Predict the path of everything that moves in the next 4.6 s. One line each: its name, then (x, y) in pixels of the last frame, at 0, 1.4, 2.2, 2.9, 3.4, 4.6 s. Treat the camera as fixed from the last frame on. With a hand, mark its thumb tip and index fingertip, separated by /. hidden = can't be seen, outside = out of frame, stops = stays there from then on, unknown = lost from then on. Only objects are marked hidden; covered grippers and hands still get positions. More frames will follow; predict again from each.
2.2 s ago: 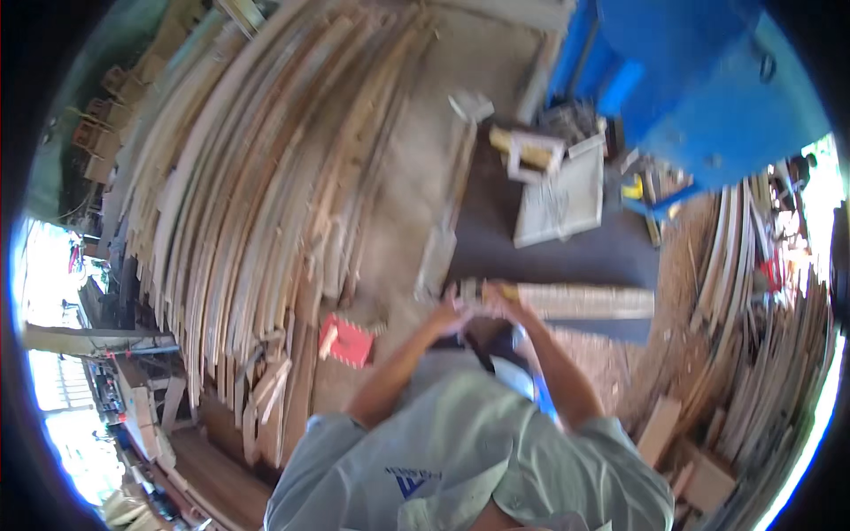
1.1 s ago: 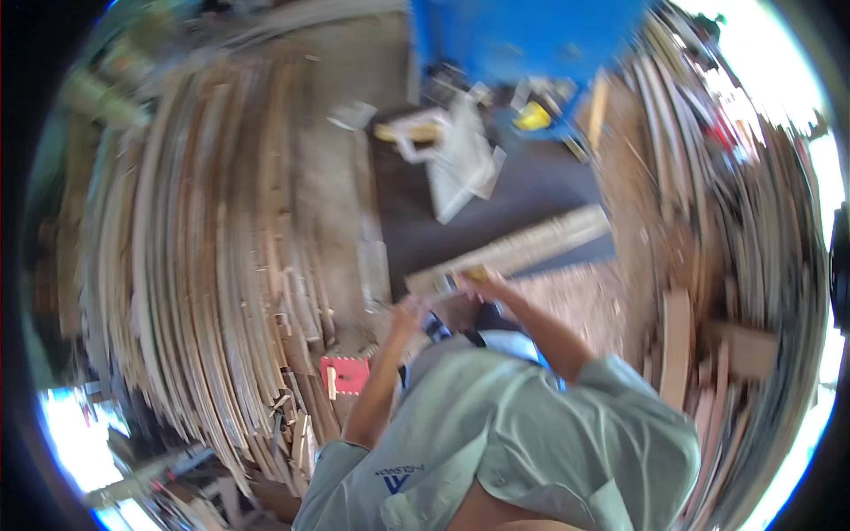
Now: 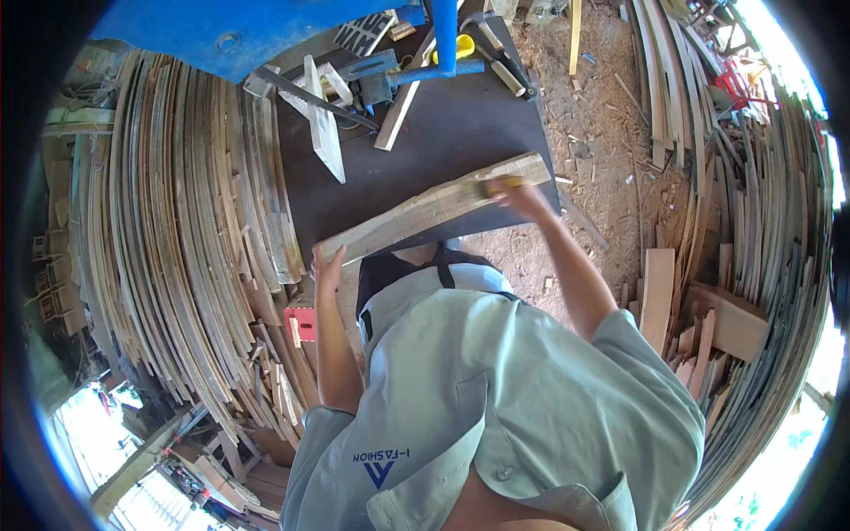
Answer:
long rough wooden plank: (432, 207) (430, 209) (399, 207) (416, 199) (432, 200) (428, 198)
yellow-handled paintbrush: (501, 185) (550, 147) (514, 158) (310, 233) (329, 235) (343, 229)
left hand: (343, 246)/(317, 243) (340, 233)/(308, 236) (316, 240)/(302, 241) (298, 261)/(315, 250) (326, 244)/(316, 249) (321, 242)/(312, 239)
right hand: (494, 182)/(489, 182) (525, 153)/(541, 146) (506, 166)/(511, 161) (307, 238)/(318, 243) (324, 239)/(322, 233) (343, 237)/(342, 232)

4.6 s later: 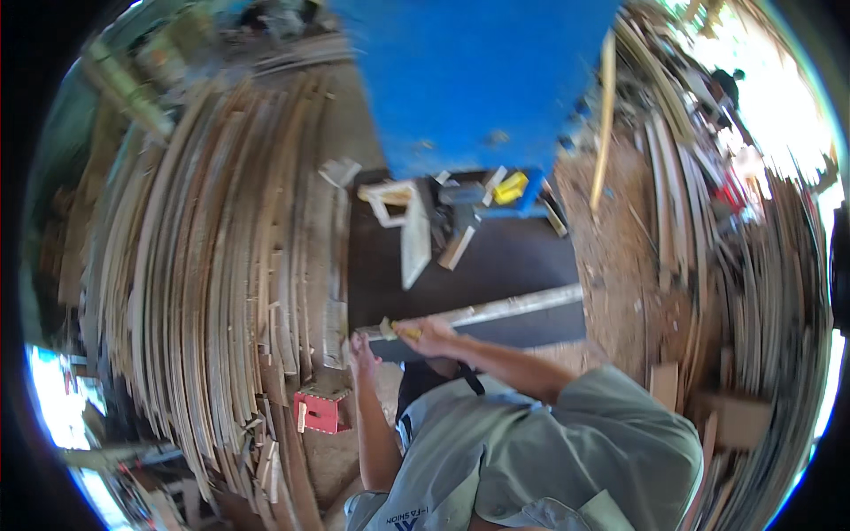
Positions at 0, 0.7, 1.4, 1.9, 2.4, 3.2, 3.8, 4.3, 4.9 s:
yellow-handled paintbrush: (401, 329) (530, 300) (586, 301) (435, 331) (387, 337) (422, 333) (440, 337) (486, 332) (593, 308)
right hand: (401, 336)/(399, 331) (530, 310)/(523, 301) (588, 298)/(585, 298) (433, 340)/(431, 337) (385, 344)/(382, 344) (414, 336)/(417, 325) (435, 337)/(434, 333) (490, 331)/(491, 322) (594, 304)/(589, 303)

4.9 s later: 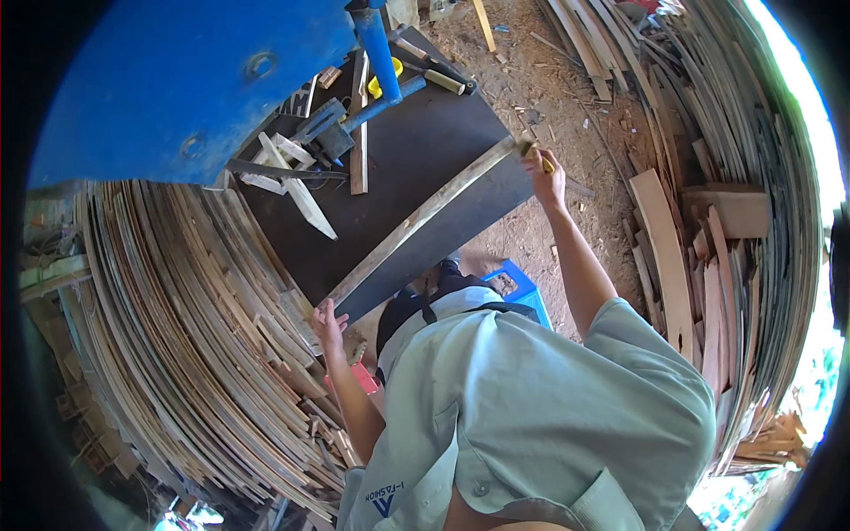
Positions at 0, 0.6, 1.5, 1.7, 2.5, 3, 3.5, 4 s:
long rough wooden plank: (420, 216) (412, 228) (410, 227) (416, 220) (412, 222) (411, 222) (414, 222) (395, 239)
yellow-handled paintbrush: (537, 155) (512, 152) (517, 148) (528, 144) (526, 152) (451, 193) (378, 259) (346, 271)
left hand: (330, 299)/(327, 302) (331, 299)/(318, 310) (323, 297)/(316, 300) (322, 294)/(313, 300) (326, 297)/(314, 301) (327, 294)/(314, 300) (344, 303)/(312, 301) (363, 270)/(354, 269)
right hand: (535, 150)/(530, 151) (528, 139)/(521, 145) (519, 135)/(520, 142) (522, 140)/(519, 150) (528, 143)/(527, 150) (444, 188)/(446, 192) (374, 263)/(375, 264) (402, 246)/(391, 225)

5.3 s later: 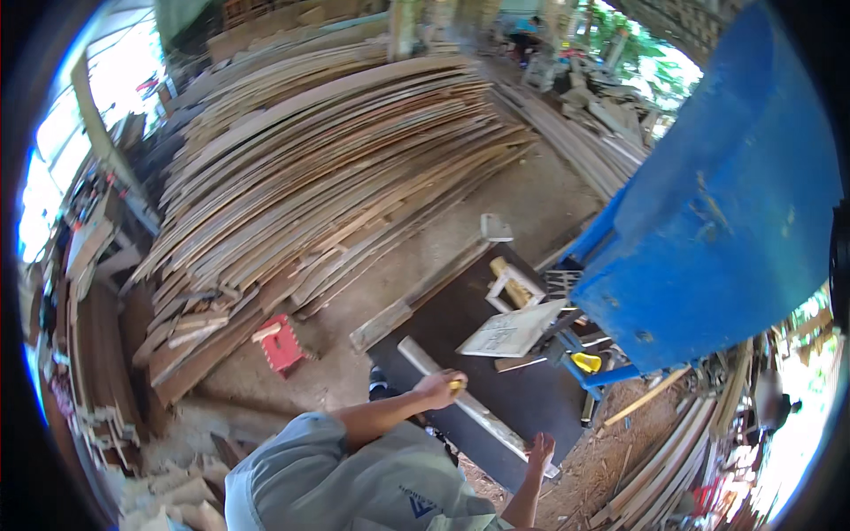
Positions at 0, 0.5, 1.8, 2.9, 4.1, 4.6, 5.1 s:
yellow-handled paintbrush: (456, 385) (419, 337) (426, 352) (459, 387) (404, 332) (431, 360) (461, 402)
left hand: (460, 386)/(462, 378) (419, 344)/(422, 333) (428, 354)/(436, 344) (454, 389)/(459, 385) (418, 339)/(401, 342) (444, 366)/(438, 356) (464, 405)/(462, 398)

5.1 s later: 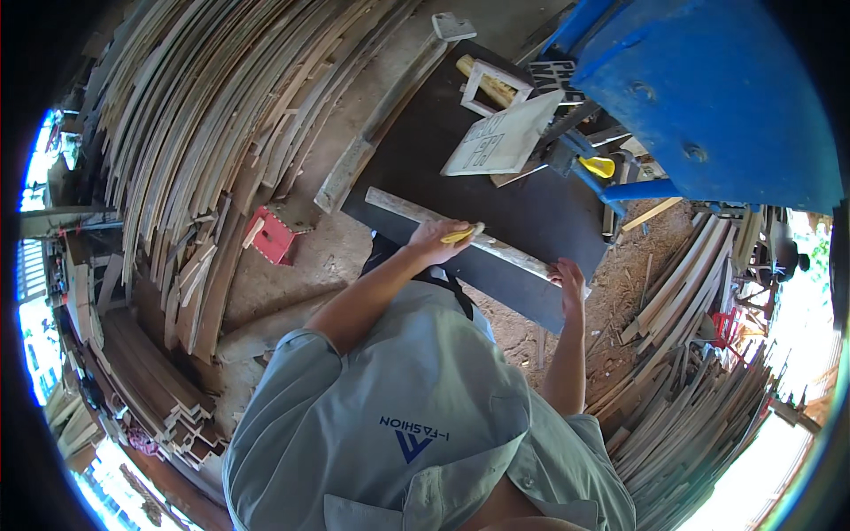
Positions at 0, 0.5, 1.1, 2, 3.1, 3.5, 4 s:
long rough wooden plank: (473, 239) (483, 237) (488, 237) (485, 240) (498, 250) (490, 235) (487, 244)
yellow-handled paintbrush: (462, 234) (381, 187) (407, 202) (377, 216) (454, 225) (501, 230) (545, 271)
left hand: (466, 237)/(462, 227) (395, 191)/(384, 186) (417, 205)/(397, 203) (395, 214)/(386, 216) (448, 244)/(434, 228) (389, 200)/(370, 184) (389, 205)/(376, 186)
right hand: (562, 264)/(559, 258) (571, 269)/(563, 263) (564, 260)/(560, 257) (559, 262)/(555, 259) (443, 226)/(450, 215) (509, 244)/(511, 238) (542, 275)/(542, 276)

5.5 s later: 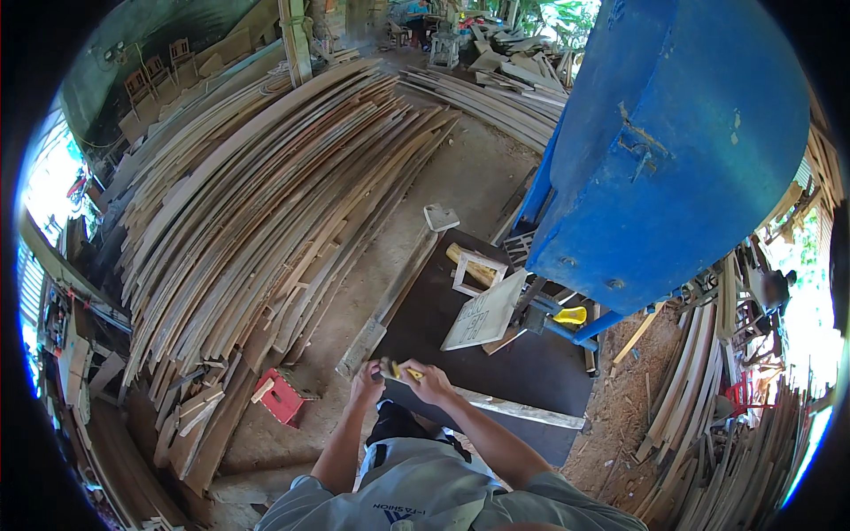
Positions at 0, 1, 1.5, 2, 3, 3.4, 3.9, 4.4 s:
yellow-handled paintbrush: (402, 372) (409, 374) (409, 381) (412, 375) (411, 400) (484, 423) (511, 424) (532, 422)
right hand: (406, 371)/(405, 365) (414, 376)/(414, 370) (412, 382)/(412, 377) (414, 378)/(412, 376) (418, 408)/(420, 403) (483, 427)/(487, 424) (534, 431)/(529, 430) (535, 427)/(531, 424)

